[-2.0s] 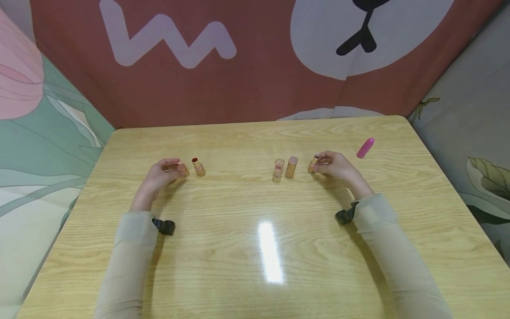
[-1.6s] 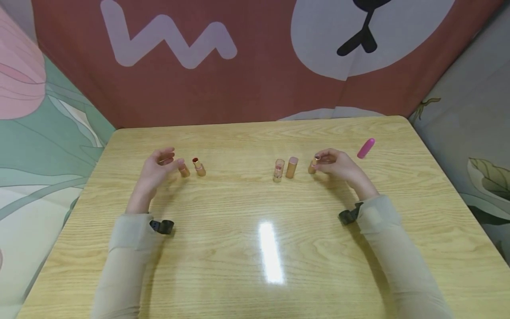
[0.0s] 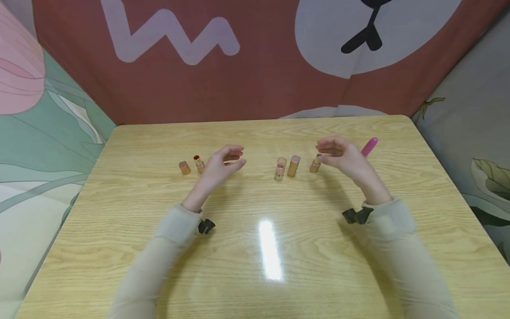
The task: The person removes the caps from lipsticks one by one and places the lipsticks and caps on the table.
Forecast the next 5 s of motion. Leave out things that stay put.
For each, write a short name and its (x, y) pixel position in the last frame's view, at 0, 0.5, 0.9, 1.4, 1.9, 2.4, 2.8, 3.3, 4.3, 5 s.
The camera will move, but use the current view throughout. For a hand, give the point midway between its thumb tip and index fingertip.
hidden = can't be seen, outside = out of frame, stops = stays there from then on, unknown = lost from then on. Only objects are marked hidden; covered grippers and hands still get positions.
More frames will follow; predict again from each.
clear peach lipstick cap: (280, 166) (280, 166) (280, 166) (281, 165) (282, 165) (282, 165) (280, 165) (272, 164) (265, 164) (263, 162)
left hand: (246, 155) (264, 160) (273, 163) (285, 169) (286, 171) (285, 172) (285, 172) (278, 167) (274, 169) (272, 169)
right hand: (320, 150) (315, 156) (311, 160) (308, 163) (307, 164) (306, 163) (302, 165) (293, 169) (275, 174) (277, 177)

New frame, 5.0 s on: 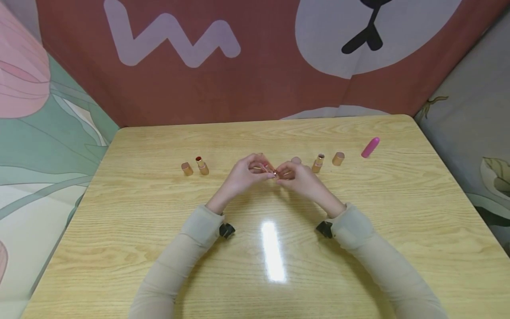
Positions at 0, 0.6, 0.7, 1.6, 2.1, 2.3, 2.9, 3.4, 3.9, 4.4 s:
clear peach lipstick cap: (265, 162) (262, 160) (260, 158) (248, 153) (242, 154) (239, 153) (234, 151) (231, 151) (222, 148) (208, 145)
gold lipstick with clear base: (273, 173) (273, 173) (273, 173) (275, 171) (280, 170) (283, 165) (299, 152) (315, 146) (335, 142) (343, 141)
left hand: (273, 169) (271, 168) (270, 167) (257, 160) (250, 156) (246, 154) (240, 150) (236, 148) (228, 146) (211, 141)
right hand: (279, 177) (280, 177) (281, 177) (285, 178) (289, 176) (292, 171) (305, 157) (319, 151) (330, 145) (340, 141)

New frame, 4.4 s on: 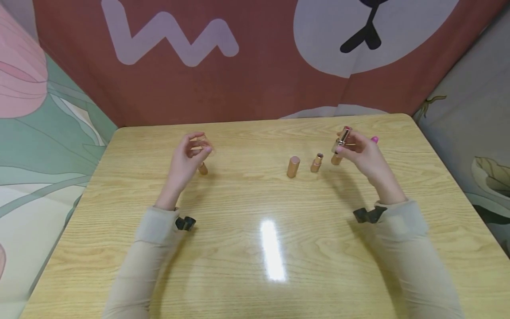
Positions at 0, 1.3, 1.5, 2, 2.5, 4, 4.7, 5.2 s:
clear peach lipstick cap: (206, 144) (168, 153) (168, 154) (169, 160) (170, 164) (173, 168) stops
gold lipstick with clear base: (342, 140) (356, 148) (356, 149) (357, 155) (358, 158) stops
left hand: (209, 140) (170, 149) (170, 151) (171, 156) (172, 162) (176, 166) stops
right hand: (339, 141) (357, 151) (357, 152) (358, 157) (358, 159) (357, 162) (362, 158) (363, 151)

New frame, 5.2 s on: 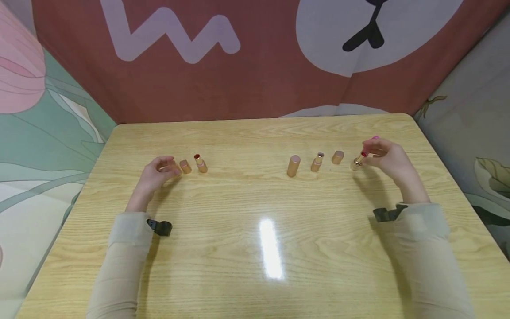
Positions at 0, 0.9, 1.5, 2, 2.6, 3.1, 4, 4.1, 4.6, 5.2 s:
rose-gold lipstick cap: (294, 162) (294, 162) (294, 162) (294, 162) (294, 163) (296, 163) (284, 164) (283, 164) (283, 158) (283, 156)
rose-gold lipstick tube: (292, 172) (292, 172) (292, 172) (292, 172) (292, 172) (293, 172) (279, 176) (278, 176) (278, 170) (276, 171)
left hand: (177, 163) (179, 142) (219, 153) (244, 164) (257, 165) (264, 166) (279, 172) (280, 173) (284, 172) (284, 167)
right hand: (364, 151) (336, 146) (314, 155) (304, 158) (297, 161) (297, 162) (288, 163) (287, 162) (285, 158) (285, 155)

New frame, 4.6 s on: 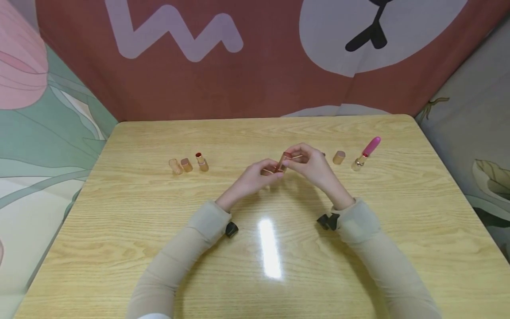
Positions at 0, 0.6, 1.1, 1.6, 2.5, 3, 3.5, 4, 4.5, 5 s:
rose-gold lipstick cap: (284, 158) (284, 155) (285, 153) (286, 156) (294, 152) (298, 150) (299, 150) (298, 152) (297, 155) (296, 157)
rose-gold lipstick tube: (279, 169) (278, 171) (278, 170) (277, 171) (275, 173) (269, 167) (259, 162) (250, 158) (247, 159) (242, 160)
left hand: (285, 171) (285, 167) (285, 164) (285, 165) (283, 167) (273, 165) (263, 160) (255, 159) (251, 159) (246, 158)

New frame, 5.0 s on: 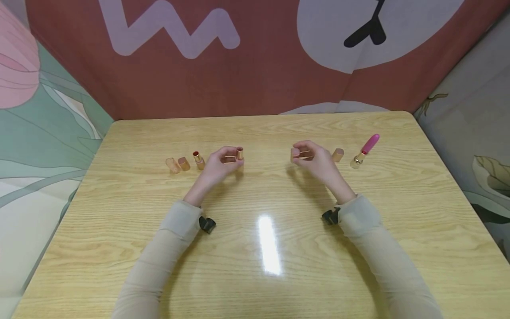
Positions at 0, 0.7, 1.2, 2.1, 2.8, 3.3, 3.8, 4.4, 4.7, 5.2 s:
rose-gold lipstick cap: (295, 155) (294, 158) (292, 162) (292, 167) stops
rose-gold lipstick tube: (240, 159) (236, 161) (234, 163) (231, 167) stops
left hand: (244, 157) (239, 158) (238, 159) (235, 162) stops
right hand: (296, 153) (295, 157) (294, 161) (295, 166) (295, 167) (294, 168) (294, 169) (294, 168) (294, 166) (299, 161)

